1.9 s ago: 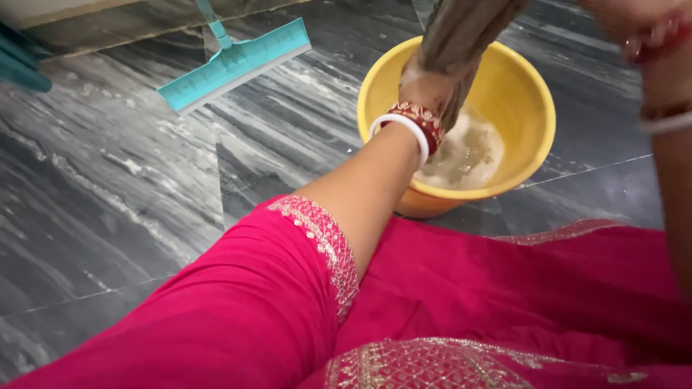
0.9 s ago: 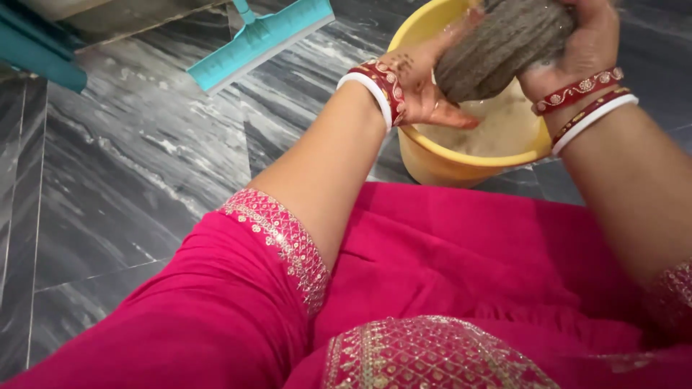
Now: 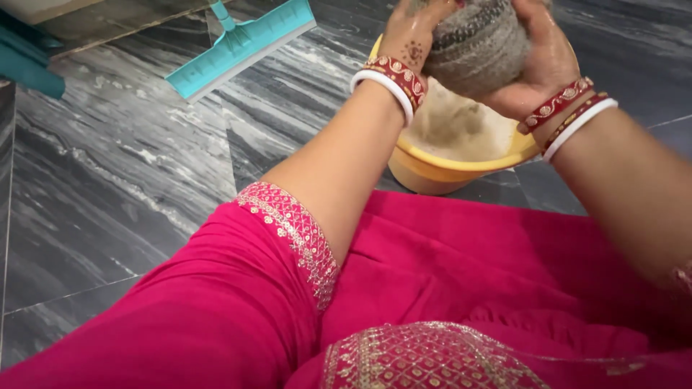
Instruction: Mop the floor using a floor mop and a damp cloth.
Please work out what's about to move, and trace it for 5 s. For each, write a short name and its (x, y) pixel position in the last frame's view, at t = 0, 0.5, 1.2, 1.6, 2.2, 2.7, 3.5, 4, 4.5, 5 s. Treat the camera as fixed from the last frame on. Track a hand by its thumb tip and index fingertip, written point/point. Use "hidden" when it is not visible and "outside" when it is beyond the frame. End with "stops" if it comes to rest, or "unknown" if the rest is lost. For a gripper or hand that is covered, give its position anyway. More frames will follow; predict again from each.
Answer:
grey cleaning cloth: (478, 45) (513, 38) (476, 73) (458, 83) (463, 12) outside (488, 84) (489, 55) (491, 26) outside
yellow plastic bucket: (463, 117) (463, 117) (463, 117) (463, 117) (463, 117) (463, 117) (463, 117) (463, 117) (458, 40) (619, 11)
left hand: outside (535, 21)/(511, 9) (553, 102)/(553, 96) (543, 97)/(547, 94) (541, 74)/(550, 76) outside (600, 132)/(589, 130) outside unknown
right hand: outside outside (448, 100)/(433, 92) (435, 96)/(422, 77) outside/(436, 33) outside (458, 109)/(446, 85) unknown

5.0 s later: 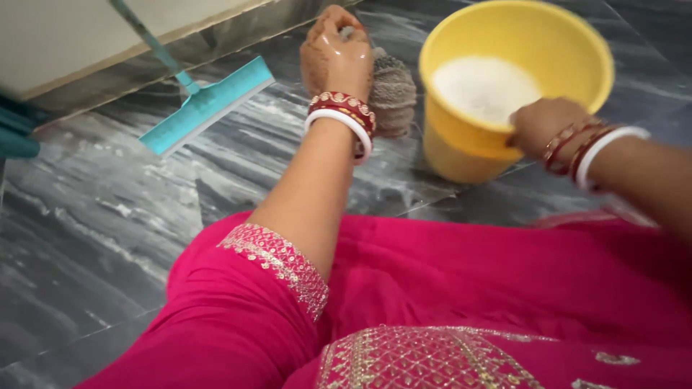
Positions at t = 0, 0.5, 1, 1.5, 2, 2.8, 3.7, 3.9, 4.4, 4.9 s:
grey cleaning cloth: (391, 95) (490, 92) (508, 115) (371, 104) (329, 135) outside hidden hidden hidden hidden
yellow plastic bucket: (508, 86) (654, 63) (622, 88) (622, 88) (622, 88) (622, 88) hidden hidden hidden hidden
teal squeegee floor mop: (197, 95) (197, 95) (197, 95) (197, 95) (197, 95) (197, 95) (197, 95) (197, 95) outside outside
left hand: (353, 29)/(353, 31) (458, 31)/(460, 23) (529, 28)/(531, 0) (322, 55)/(322, 63) (311, 112)/(276, 79) outside unknown
right hand: (508, 142)/(523, 135) (641, 56)/(655, 55) (494, 116)/(487, 95) (390, 58)/(391, 48) (290, 88)/(296, 86) outside unknown

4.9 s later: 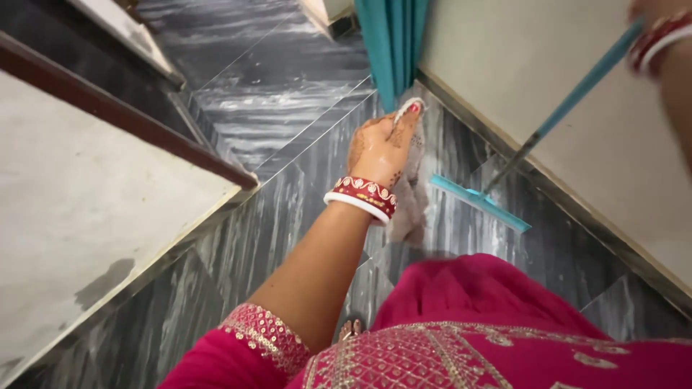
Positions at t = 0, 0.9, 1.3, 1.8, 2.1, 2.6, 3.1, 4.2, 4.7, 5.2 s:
grey cleaning cloth: (409, 189) (358, 262) (324, 321) (362, 334) (378, 322) (353, 288) (351, 283) (411, 322) (455, 271) (492, 226)
teal squeegee floor mop: (528, 150) (344, 381) outside stops
left hand: (417, 108)/(411, 123) (382, 192)/(382, 201) (394, 280)/(393, 274) (369, 342)/(376, 292) (340, 248)/(357, 244) (291, 221)/(307, 217) (299, 170)/(311, 164) (334, 258)/(340, 249) (370, 182)/(374, 177) (372, 149)/(382, 141)

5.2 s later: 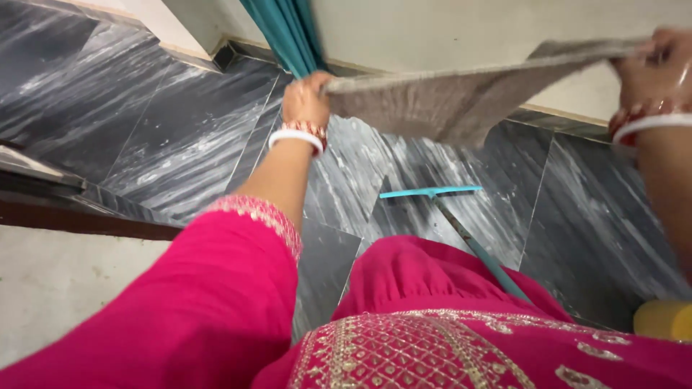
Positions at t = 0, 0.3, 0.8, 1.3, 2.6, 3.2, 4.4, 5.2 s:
grey cleaning cloth: (460, 99) (438, 194) (417, 181) (312, 87) (288, 176) (255, 264) outside outside
teal squeegee floor mop: (481, 254) (481, 254) (470, 251) (453, 222) (491, 304) (381, 347) (319, 329) outside
left hand: (325, 96)/(329, 83) (349, 245)/(357, 229) (351, 224)/(353, 212) (373, 139)/(365, 145) (107, 198)/(64, 186) (257, 68)/(222, 9) outside outside

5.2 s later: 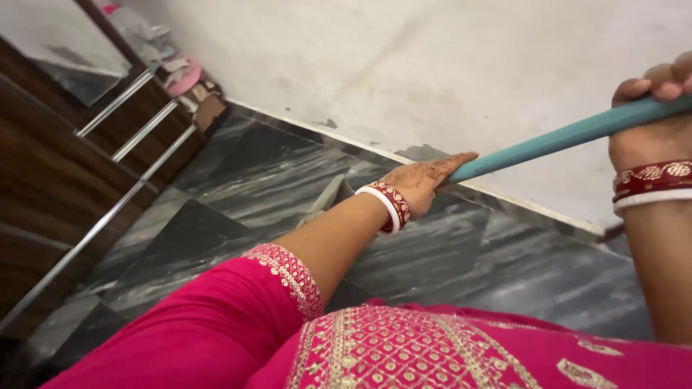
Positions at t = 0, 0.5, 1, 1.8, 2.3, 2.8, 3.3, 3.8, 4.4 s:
grey cleaning cloth: (328, 197) (324, 149) (228, 65) (178, 70) (193, 71) (194, 47) (177, 46) (166, 39) (225, 42)
teal squeegee floor mop: (541, 146) (430, 32) outside (240, 57) (260, 61) (262, 21) (240, 31) (229, 30) (302, 11)
left hand: (437, 187)/(473, 152) (334, 108)/(354, 88) (287, 94)/(288, 72) (248, 88)/(246, 84) (274, 93)/(270, 91) (266, 56)/(265, 57) (257, 66)/(252, 65) (243, 61)/(239, 64) (309, 53)/(303, 62)

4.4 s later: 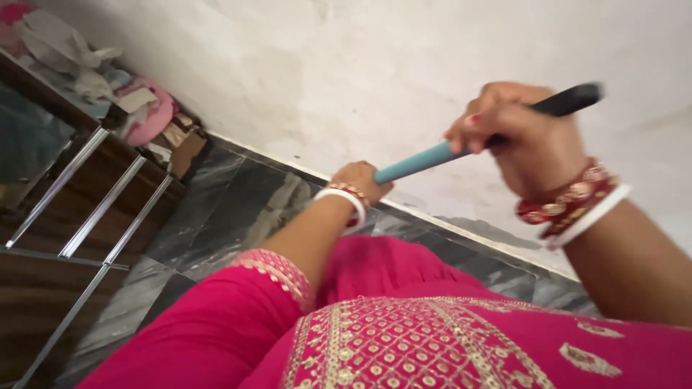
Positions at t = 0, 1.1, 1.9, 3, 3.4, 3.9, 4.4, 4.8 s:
grey cleaning cloth: (279, 211) (97, 240) (329, 320) (198, 174) (292, 265) (215, 331) (21, 330) outside
teal squeegee floor mop: (416, 163) (205, 229) (487, 305) (298, 172) (429, 245) (356, 299) (137, 324) (169, 373)
left hand: (393, 185)/(374, 186) (221, 234)/(211, 226) (430, 287)/(419, 277) (291, 190)/(281, 182) (392, 248)/(373, 235) (332, 295)/(319, 276) (165, 313)/(159, 298) (195, 343)/(190, 326)
right hand: (477, 117)/(487, 135) (197, 237)/(204, 240) (625, 348)/(648, 387) (319, 161)/(326, 166) (510, 250)/(516, 274) (415, 342)/(426, 359) (103, 371)/(111, 379) outside

